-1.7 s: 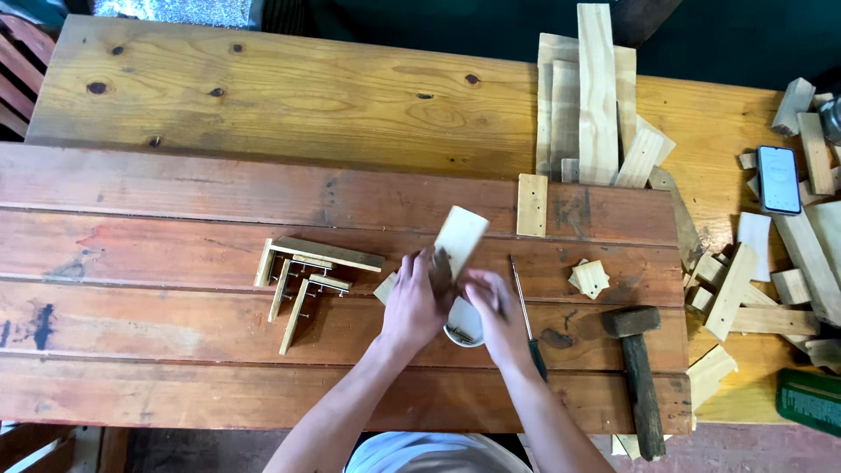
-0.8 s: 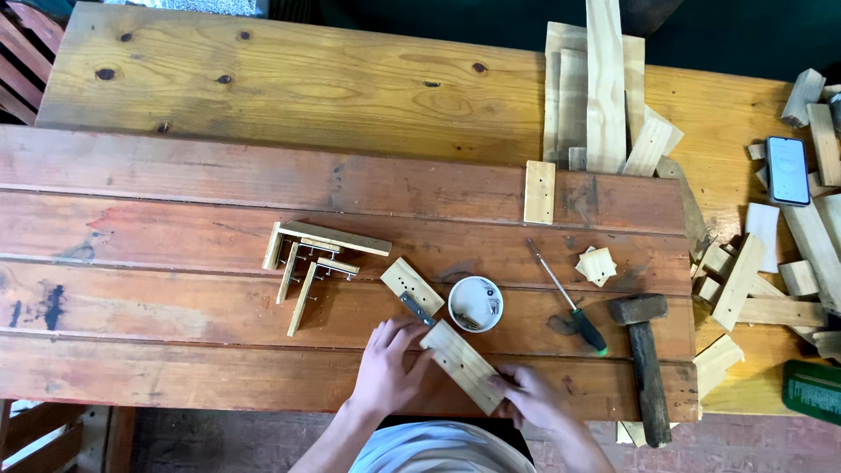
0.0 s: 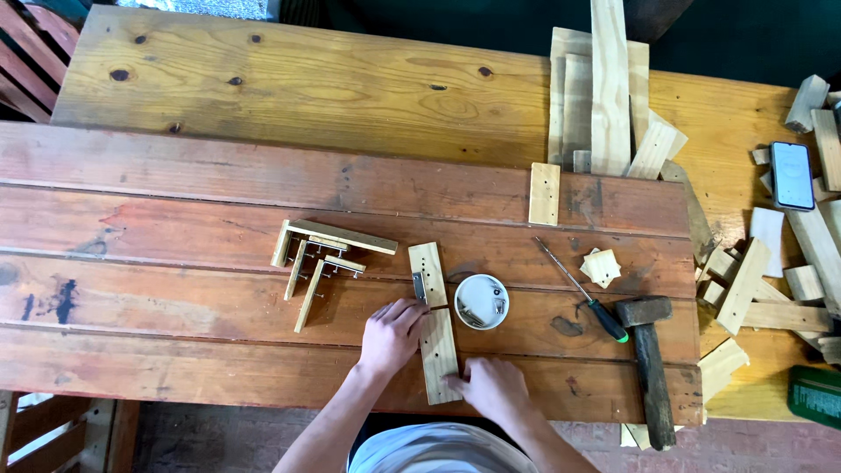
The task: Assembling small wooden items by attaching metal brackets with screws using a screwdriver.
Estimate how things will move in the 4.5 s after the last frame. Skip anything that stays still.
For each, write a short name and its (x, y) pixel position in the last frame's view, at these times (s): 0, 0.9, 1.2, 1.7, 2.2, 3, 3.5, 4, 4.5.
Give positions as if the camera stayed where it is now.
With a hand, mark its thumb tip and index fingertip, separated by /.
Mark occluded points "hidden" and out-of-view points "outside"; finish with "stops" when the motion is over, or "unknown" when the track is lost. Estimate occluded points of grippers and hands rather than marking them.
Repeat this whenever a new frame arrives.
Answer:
long pale wooden slat with drilled holes: (440, 356) (437, 357) (442, 342) (450, 337) stops
short wooden slat with metal bracket: (427, 275) (430, 305) (445, 285) (475, 275) (474, 277) (455, 285) (448, 281) (451, 278) (463, 270)
screwdriver with black and green handle: (585, 294) (585, 294) (585, 294) (643, 282) (577, 302) (516, 309) (513, 308) (514, 299) (514, 299)
left hand: (424, 314)/(426, 311) (434, 362)/(423, 330) (441, 347)/(430, 315) (451, 343)/(435, 312) (450, 339)/(434, 312) (450, 340)/(431, 304) stops
right hand: (442, 377)/(473, 386) (445, 400)/(440, 367) (452, 381)/(450, 348) (563, 331)/(585, 318) (539, 350)/(554, 337) (502, 351)/(523, 336) (508, 325)/(521, 315) (506, 315)/(508, 307) (493, 318)/(500, 303)

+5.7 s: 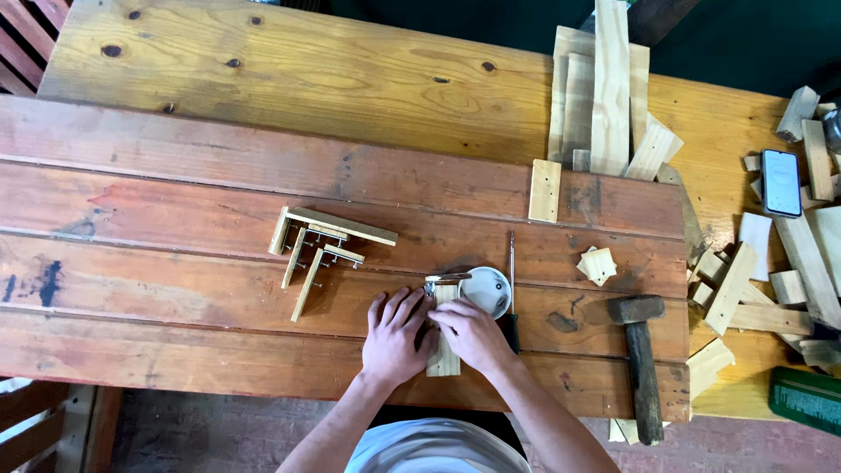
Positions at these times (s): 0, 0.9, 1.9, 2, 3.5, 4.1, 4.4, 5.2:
screwdriver with black and green handle: (513, 305) (511, 307) (495, 326) (491, 325) (461, 330) (471, 337) (467, 340) (487, 366)
left hand: (434, 335)/(431, 302) (428, 315)/(429, 311) stops
right hand: (438, 321)/(433, 322) (494, 326)/(495, 312) (519, 339)/(529, 312) (512, 336)/(522, 310) (475, 332)/(489, 311) (480, 341)/(502, 333) (494, 346)/(493, 330) (470, 368)/(478, 332)

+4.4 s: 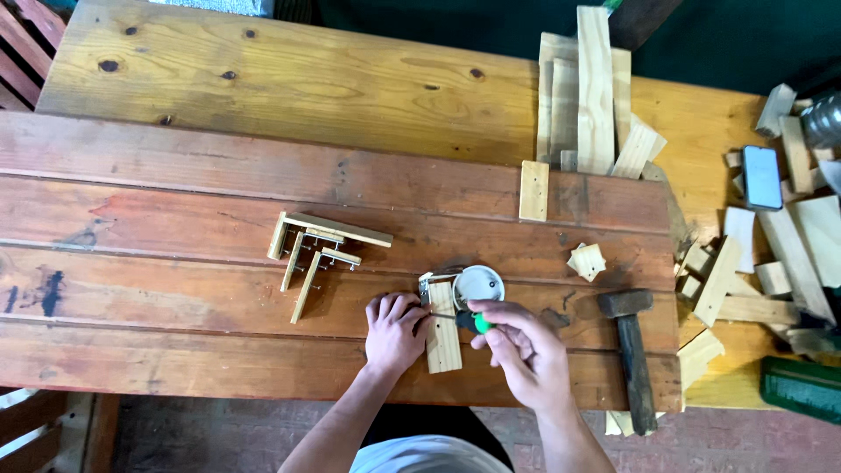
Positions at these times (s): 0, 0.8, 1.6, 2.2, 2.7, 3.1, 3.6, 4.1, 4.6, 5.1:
screwdriver with black and green handle: (461, 319) (514, 347) (556, 333) (471, 313) (479, 305) stops
right hand: (489, 336)/(487, 321) (467, 358)/(473, 323) (556, 394)/(542, 363) (453, 382)/(444, 366) (496, 313)/(498, 305) (496, 305)/(501, 295) (497, 305)/(501, 301) (445, 298)/(444, 296) (430, 295)/(432, 292) (431, 298)/(423, 294)

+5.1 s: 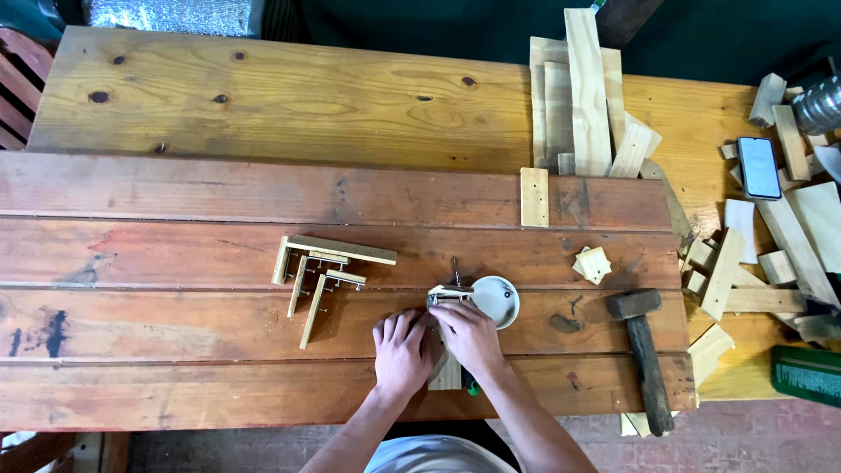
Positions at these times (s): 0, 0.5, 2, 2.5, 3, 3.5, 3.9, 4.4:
screwdriver with black and green handle: (470, 380) (470, 380) (509, 354) (500, 346) (487, 344) (479, 338) (470, 342) (474, 334)
left hand: (425, 333)/(429, 314) (424, 324)/(430, 304) (434, 313)/(431, 310) stops
right hand: (438, 313)/(431, 310) (445, 319)/(429, 312) (530, 375)/(542, 360) (521, 365)/(527, 347) (520, 369)/(516, 356) (492, 363)/(500, 349) (483, 365)/(488, 348) (474, 352)/(500, 343)

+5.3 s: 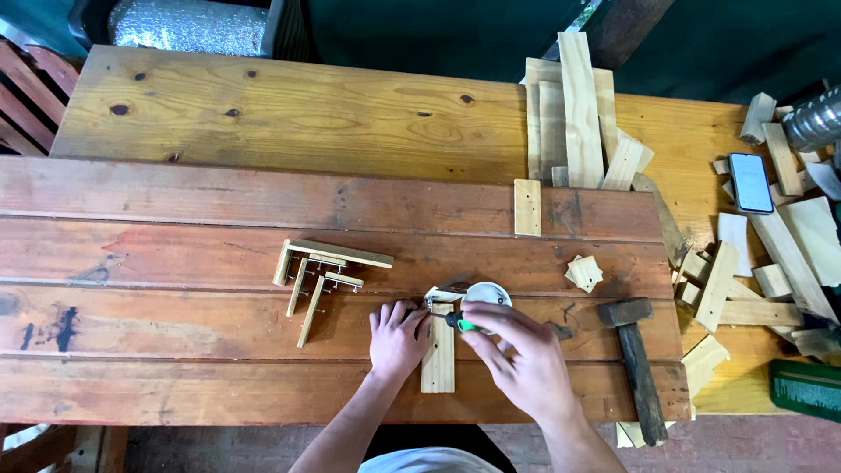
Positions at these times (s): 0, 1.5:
screwdriver with black and green handle: (451, 318) (524, 353)
right hand: (463, 340)/(465, 319) (528, 359)/(526, 356)

